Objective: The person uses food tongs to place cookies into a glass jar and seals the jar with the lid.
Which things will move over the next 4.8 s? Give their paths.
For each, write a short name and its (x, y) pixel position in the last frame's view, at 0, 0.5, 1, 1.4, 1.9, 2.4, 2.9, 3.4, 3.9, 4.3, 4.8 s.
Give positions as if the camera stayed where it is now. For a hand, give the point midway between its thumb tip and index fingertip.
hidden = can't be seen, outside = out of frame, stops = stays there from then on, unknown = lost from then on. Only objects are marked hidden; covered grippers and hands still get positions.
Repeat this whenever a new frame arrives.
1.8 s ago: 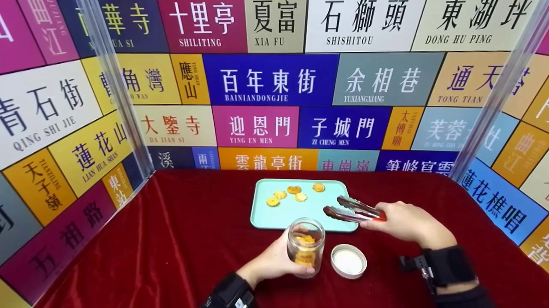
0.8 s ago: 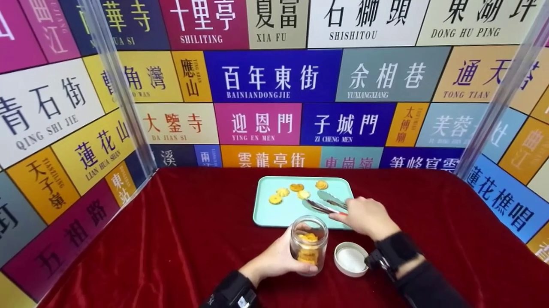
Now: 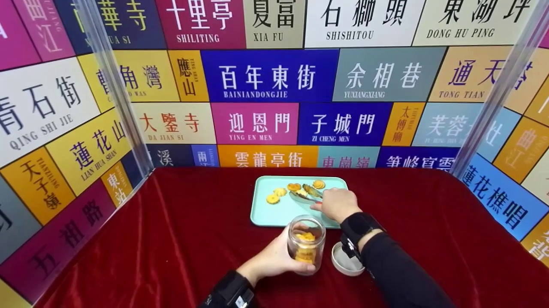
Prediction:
metal tongs with red handles: (311, 196) (311, 194) (316, 195) (317, 195) (322, 195) (328, 200) (339, 199) (348, 195) (351, 191) (345, 204) (335, 222)
small golden cookie: (301, 193) (302, 192) (306, 191) (306, 191) (309, 189) (313, 192) (322, 188) (327, 184) (327, 178) (317, 195) (307, 213)
right hand: (326, 202) (324, 201) (328, 199) (329, 198) (335, 201) (343, 208) (354, 207) (366, 204) (370, 203) (363, 213) (356, 228)

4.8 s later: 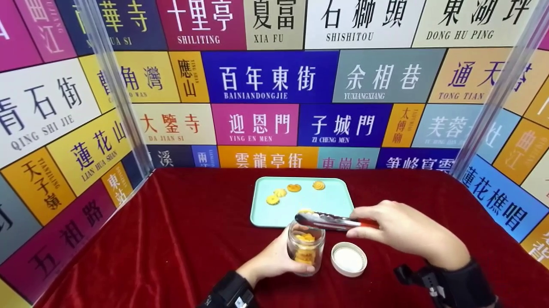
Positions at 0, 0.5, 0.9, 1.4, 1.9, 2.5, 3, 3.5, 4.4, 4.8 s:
metal tongs with red handles: (335, 222) (336, 222) (337, 222) (337, 218) (334, 219) (348, 197) (352, 201) (344, 212) (307, 209) (294, 206)
small golden cookie: (306, 214) (307, 213) (308, 212) (306, 238) stops
right hand: (355, 228) (357, 229) (358, 229) (356, 223) (354, 223) (365, 208) (367, 209) (360, 219) (327, 214) (317, 207)

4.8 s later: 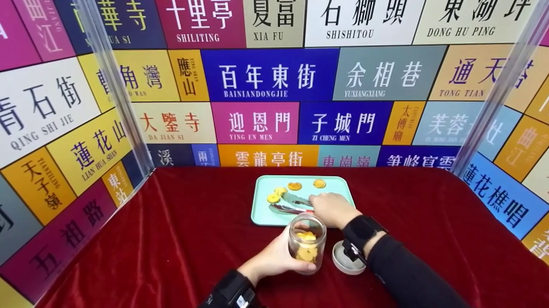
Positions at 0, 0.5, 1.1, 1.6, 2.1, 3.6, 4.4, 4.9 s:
metal tongs with red handles: (295, 204) (287, 201) (286, 201) (288, 201) (291, 201) (334, 205) (348, 199) (345, 201)
small golden cookie: (274, 198) (274, 198) (273, 198) (275, 197) (279, 198) (317, 199) (327, 192) (319, 192)
right hand: (318, 205) (304, 207) (302, 206) (304, 205) (308, 205) (353, 213) (365, 208) (366, 211)

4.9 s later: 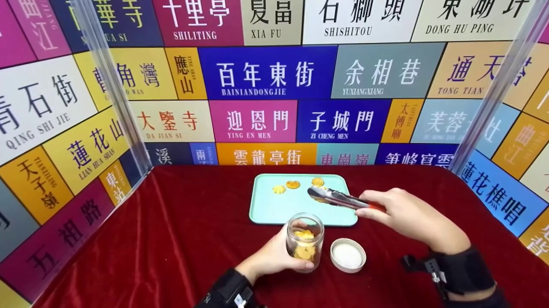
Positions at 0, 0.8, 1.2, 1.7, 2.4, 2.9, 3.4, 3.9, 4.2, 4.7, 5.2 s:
metal tongs with red handles: (343, 199) (330, 218) (328, 220) (329, 220) (329, 215) (338, 204) (351, 197) (353, 205) (354, 206) (347, 192) (333, 184)
small golden cookie: (317, 191) (306, 210) (304, 213) (304, 212) (304, 234) stops
right hand: (363, 209) (352, 227) (351, 229) (351, 228) (348, 224) (353, 210) (366, 205) (370, 211) (370, 213) (361, 200) (345, 190)

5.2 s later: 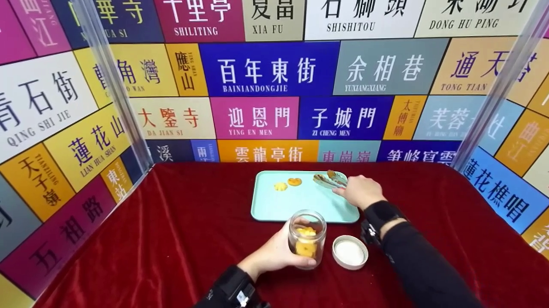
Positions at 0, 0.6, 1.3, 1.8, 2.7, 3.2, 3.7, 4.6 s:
metal tongs with red handles: (335, 181) (331, 181) (330, 181) (335, 181) (340, 185) (343, 183) (353, 181) (342, 202)
small golden cookie: (319, 179) (319, 179) (323, 177) (327, 177) (324, 175) (326, 172) (328, 168) (306, 197)
right hand: (347, 187) (343, 187) (341, 186) (346, 186) (352, 194) (357, 192) (368, 188) (359, 207)

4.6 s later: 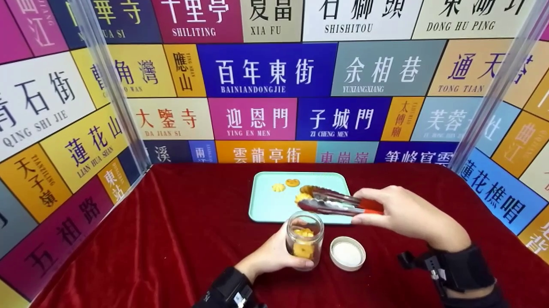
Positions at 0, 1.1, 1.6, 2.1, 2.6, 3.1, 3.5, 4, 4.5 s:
metal tongs with red handles: (340, 204) (338, 215) (339, 210) (354, 195) (350, 200) (327, 201) (306, 192) (291, 186) (288, 187)
small golden cookie: (304, 198) (304, 214) (300, 229) stops
right hand: (356, 208) (362, 222) (359, 216) (374, 208) (367, 210) (344, 210) (323, 199) (306, 191) (304, 192)

